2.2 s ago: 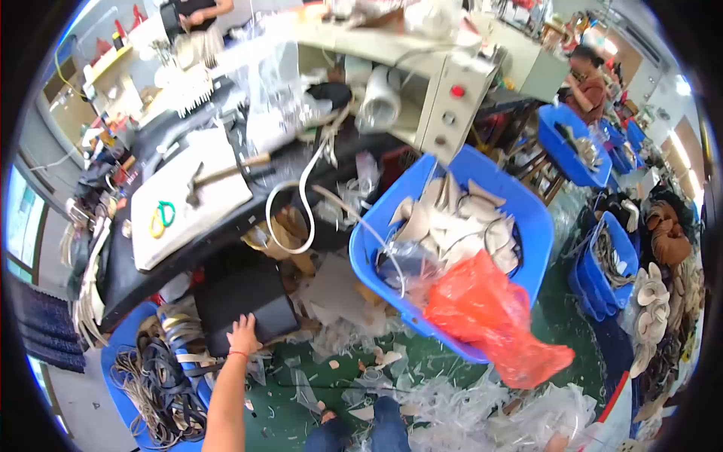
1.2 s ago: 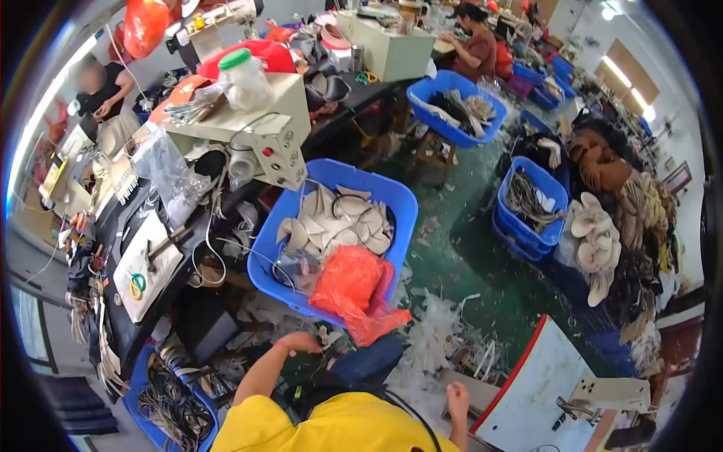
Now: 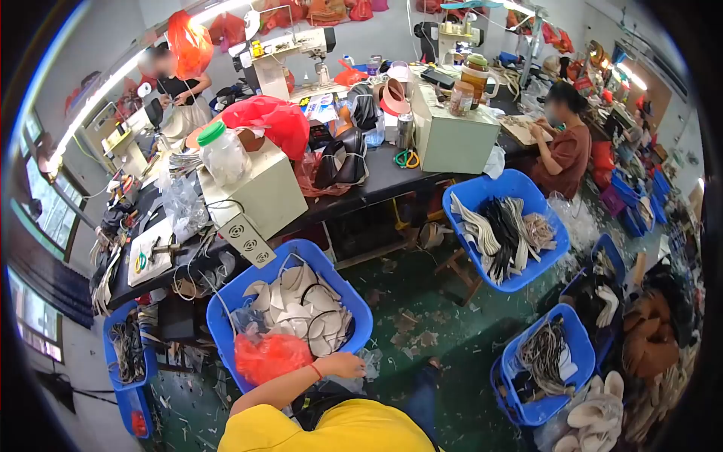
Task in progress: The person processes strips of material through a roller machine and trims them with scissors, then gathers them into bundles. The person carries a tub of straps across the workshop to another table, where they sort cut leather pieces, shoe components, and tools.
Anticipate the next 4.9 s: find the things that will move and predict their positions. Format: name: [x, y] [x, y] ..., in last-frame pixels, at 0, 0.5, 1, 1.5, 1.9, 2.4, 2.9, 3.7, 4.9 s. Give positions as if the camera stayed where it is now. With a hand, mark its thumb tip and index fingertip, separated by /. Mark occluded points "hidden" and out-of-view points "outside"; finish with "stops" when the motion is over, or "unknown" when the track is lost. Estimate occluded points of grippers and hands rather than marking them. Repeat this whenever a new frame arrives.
tied bundle of black leather pieces: [341, 162] [341, 162] [341, 162] [388, 129] [394, 125] [376, 140] [376, 140] [376, 140] hidden
dull red filled plastic bag: [312, 175] [312, 175] [312, 175] [325, 170] [348, 177] [340, 177] stops
red fabric bag with white logo: [271, 122] [271, 122] [271, 122] [271, 122] [271, 122] [271, 122] [267, 65] [311, 74] [312, 97]
left hand: [364, 375]/[363, 367] [382, 310]/[375, 301] [333, 180]/[325, 176] [320, 164]/[303, 159] [355, 165]/[353, 161] [349, 169]/[342, 163] [306, 151]/[299, 151] [293, 131]/[290, 131] unknown
right hand: [422, 429]/[421, 432] [499, 279]/[498, 281] [365, 149]/[377, 152] [399, 104]/[397, 111] [404, 98]/[409, 101] [321, 113]/[321, 95] [280, 35]/[280, 36] [319, 75]/[305, 73] unknown

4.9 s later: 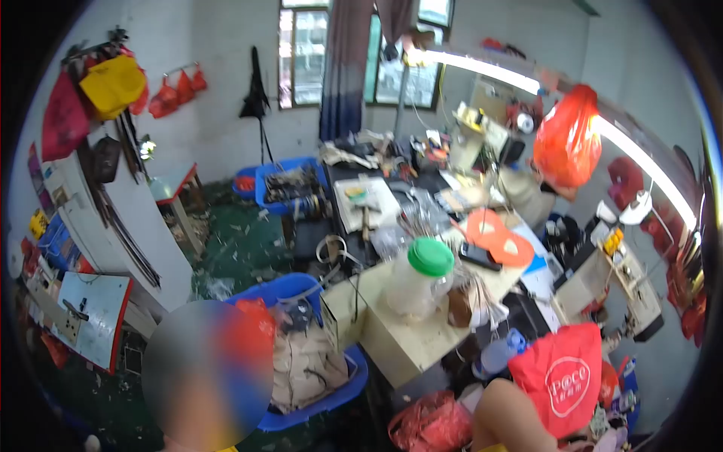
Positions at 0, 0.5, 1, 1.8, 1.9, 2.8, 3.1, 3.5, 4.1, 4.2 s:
black padded wooden stool: [310, 240] [310, 240] [310, 240] [310, 240] [310, 240] [314, 236] [286, 247] [249, 273] [249, 239] [249, 234]

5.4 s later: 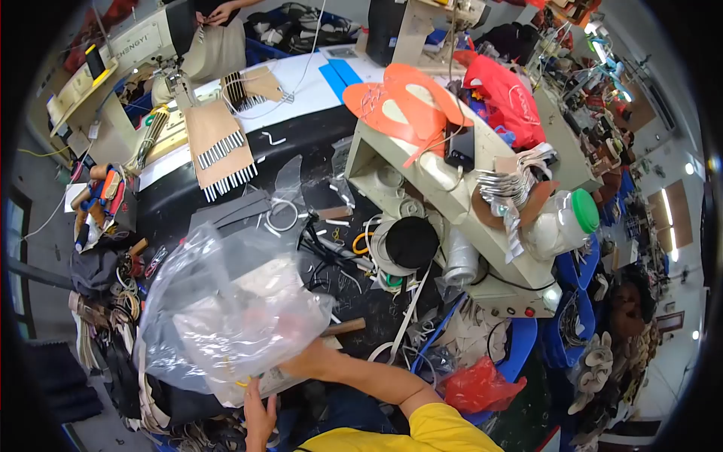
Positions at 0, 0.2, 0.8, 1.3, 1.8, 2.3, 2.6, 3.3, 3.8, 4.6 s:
large clear plastic bag: [232, 311] [204, 319] [358, 188] stops
stack of black and white cut leather pieces: [130, 379] [130, 379] [130, 379] [130, 379] [130, 379] [139, 397] [145, 400] [172, 411] [152, 416] [132, 377]
left hand: [273, 397]/[260, 382] [269, 392]/[260, 382] [233, 411]/[217, 400] [152, 419]/[136, 410] [153, 406]/[158, 412] [144, 411]/[151, 410] [152, 416]/[157, 412] [187, 430]/[189, 423] [165, 435]/[166, 425] [152, 419]/[165, 417]
right hand: [265, 350]/[262, 329] [244, 361]/[233, 340] [370, 201]/[383, 197] [189, 383]/[189, 374] [106, 393]/[101, 382] [111, 396]/[126, 378] [120, 407]/[137, 390] [142, 428]/[152, 415] [121, 431]/[127, 412] [79, 284]/[76, 264]

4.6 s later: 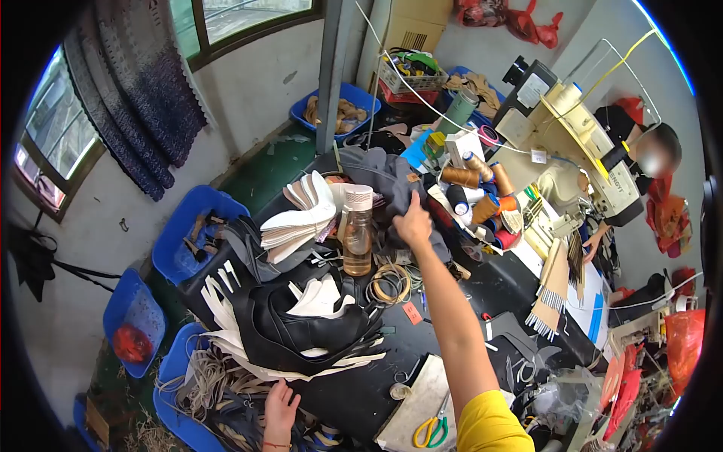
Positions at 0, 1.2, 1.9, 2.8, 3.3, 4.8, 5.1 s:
left hand: [280, 381]/[281, 381] [309, 411]/[312, 406] [471, 449]/[467, 445] [483, 430]/[490, 417] stops
right hand: [400, 210]/[419, 193] [407, 346]/[422, 329] outside outside outside outside outside

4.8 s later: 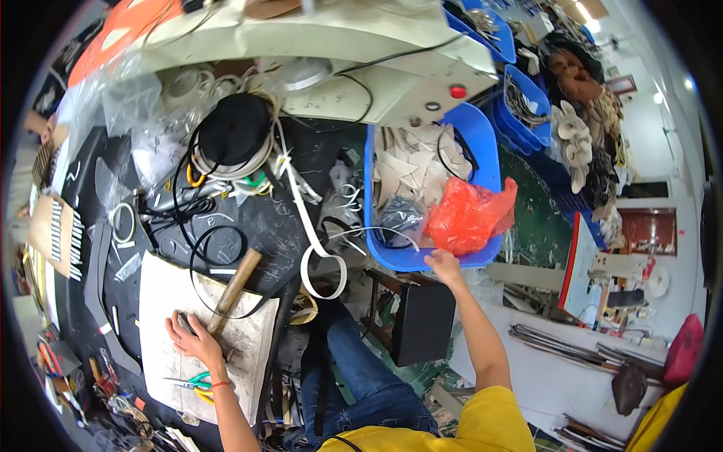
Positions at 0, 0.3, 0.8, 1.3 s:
bright orange-red plastic bag: [469, 215] [480, 214] [473, 226] [520, 256]
left hand: [189, 317]/[174, 313] [188, 317]/[174, 313] [287, 295]/[269, 285] [422, 221]/[419, 193]
right hand: [426, 256]/[433, 249] [433, 243]/[436, 216] [498, 255]/[500, 250] [563, 258]/[561, 253]

